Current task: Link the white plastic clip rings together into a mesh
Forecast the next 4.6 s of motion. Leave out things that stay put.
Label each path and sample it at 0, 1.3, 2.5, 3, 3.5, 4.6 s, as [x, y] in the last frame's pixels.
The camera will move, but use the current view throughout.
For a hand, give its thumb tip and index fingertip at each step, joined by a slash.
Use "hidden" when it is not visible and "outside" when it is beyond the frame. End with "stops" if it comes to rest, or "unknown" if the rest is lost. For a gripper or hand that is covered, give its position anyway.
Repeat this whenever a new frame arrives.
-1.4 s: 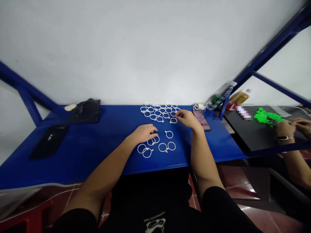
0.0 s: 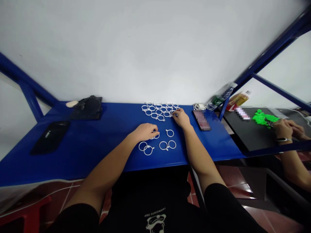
white plastic clip ring: [152, 137] [155, 120] [158, 121] [158, 123] [158, 124] [136, 110]
left hand: [159, 132]/[157, 133] [155, 120]/[155, 112] [154, 122]/[158, 113] [156, 121]/[160, 120] [155, 122]/[160, 122] [139, 115]/[141, 110]
right hand: [174, 116]/[172, 115] [157, 124]/[154, 116] [160, 119]/[160, 120] [159, 120]/[158, 121] stops

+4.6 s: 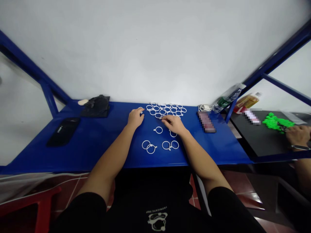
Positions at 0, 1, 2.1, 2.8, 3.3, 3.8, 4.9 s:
white plastic clip ring: [159, 130] [159, 130] [159, 121] [158, 122] [140, 109] stops
white plastic clip ring: [151, 149] [151, 149] [151, 149] [151, 149] [151, 149] [153, 139] [151, 136]
left hand: [143, 114]/[145, 110] [150, 114]/[152, 112] [157, 121]/[160, 119] [155, 122]/[157, 125] [143, 113]/[145, 111] [147, 115]/[146, 111] [147, 116]/[147, 113]
right hand: [163, 121]/[161, 120] [159, 131]/[155, 129] [162, 122]/[160, 121] [160, 126]/[159, 125] [153, 140]/[151, 134] [154, 137]/[148, 135] [155, 139]/[153, 137]

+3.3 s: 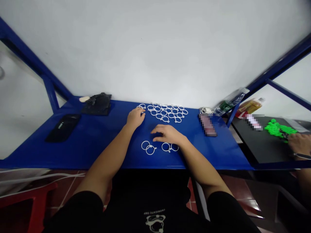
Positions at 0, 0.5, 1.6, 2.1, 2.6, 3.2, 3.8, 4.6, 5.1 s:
white plastic clip ring: [150, 150] [152, 140] [151, 136] [155, 131] [159, 120] [159, 122] [158, 124] [145, 121] [146, 117]
white plastic clip ring: [146, 146] [144, 144] [146, 141] [149, 133] stops
left hand: [144, 113]/[146, 111] [148, 116]/[147, 111] [148, 116]/[148, 113] [149, 118]/[146, 115] [154, 116]/[157, 113] [157, 121]/[158, 122] [155, 123]/[156, 124] [145, 117]/[147, 116] [143, 113]/[142, 109]
right hand: [153, 140]/[151, 135] [154, 138]/[148, 136] [155, 139]/[153, 137] [156, 135]/[157, 135] [161, 122]/[159, 122] [161, 121]/[159, 122] [160, 123]/[158, 124] [155, 130]/[154, 130] [155, 135]/[149, 134]

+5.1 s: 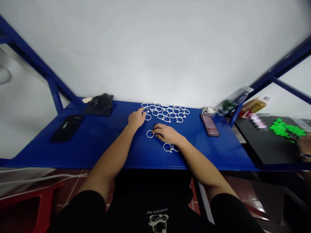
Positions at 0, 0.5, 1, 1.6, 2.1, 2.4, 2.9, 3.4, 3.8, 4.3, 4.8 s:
white plastic clip ring: [150, 134] [160, 121] [160, 123] [163, 122] [145, 111] [135, 104] [138, 108] stops
white plastic clip ring: [167, 147] [167, 147] [167, 147] [167, 147] [167, 147] [167, 147] [167, 147] [163, 134] [162, 134] [161, 129] [161, 127]
left hand: [144, 113]/[144, 109] [159, 121]/[161, 120] [159, 120]/[157, 125] [162, 123]/[158, 127] [144, 109]/[146, 108] [138, 109]/[138, 105] [143, 111]/[142, 108] [161, 123]/[162, 121] [164, 139]/[165, 130] [159, 127]/[162, 128] [161, 128]/[160, 128]
right hand: [157, 135]/[151, 134] [161, 124]/[161, 124] [163, 122]/[160, 122] [167, 123]/[162, 125] [163, 124]/[159, 117] [163, 124]/[158, 121] [162, 126]/[159, 124] [164, 131]/[163, 133] [168, 127]/[166, 127] [165, 128]/[162, 128] [165, 126]/[161, 127]

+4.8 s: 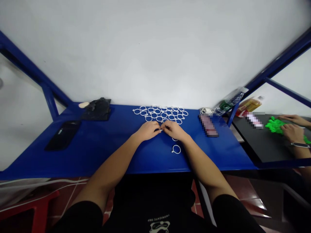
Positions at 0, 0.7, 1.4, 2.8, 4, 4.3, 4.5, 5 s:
white plastic clip ring: [160, 129] [162, 127] [162, 128] [137, 118] stops
white plastic clip ring: [174, 138] [174, 138] [174, 138] [166, 124] [163, 130] [162, 130] [162, 130] [148, 119]
left hand: [160, 131]/[160, 131] [160, 125]/[160, 127] [161, 126]/[160, 128] [164, 131]/[165, 126] [162, 128]/[160, 130] [162, 129]/[160, 131] [162, 130]/[159, 131] [150, 119]/[145, 122]
right hand: [164, 129]/[161, 129] [164, 125]/[162, 127] [166, 127]/[163, 129] [167, 128]/[166, 125] [165, 129]/[164, 128] [166, 129]/[164, 130] [166, 129]/[164, 130] [168, 126]/[164, 124]

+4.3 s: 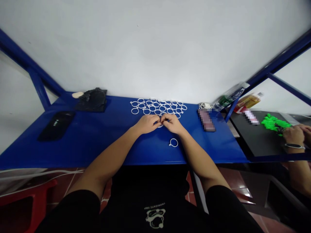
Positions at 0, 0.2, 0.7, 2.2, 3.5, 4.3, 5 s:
white plastic clip ring: [160, 123] [160, 123] [146, 112] hidden hidden hidden hidden
white plastic clip ring: [174, 142] [174, 142] [174, 142] [174, 142] [158, 116] [157, 116] [155, 122]
left hand: [160, 123]/[158, 124] [160, 123]/[158, 124] [148, 112]/[143, 115] [156, 121]/[156, 117] [156, 116]/[159, 116] [152, 115]/[159, 114] [153, 119]/[155, 120]
right hand: [164, 122]/[162, 123] [164, 122]/[162, 124] [167, 120]/[163, 117] [170, 135]/[172, 129] [161, 115]/[159, 113] [159, 115]/[158, 113] [172, 108]/[177, 102]

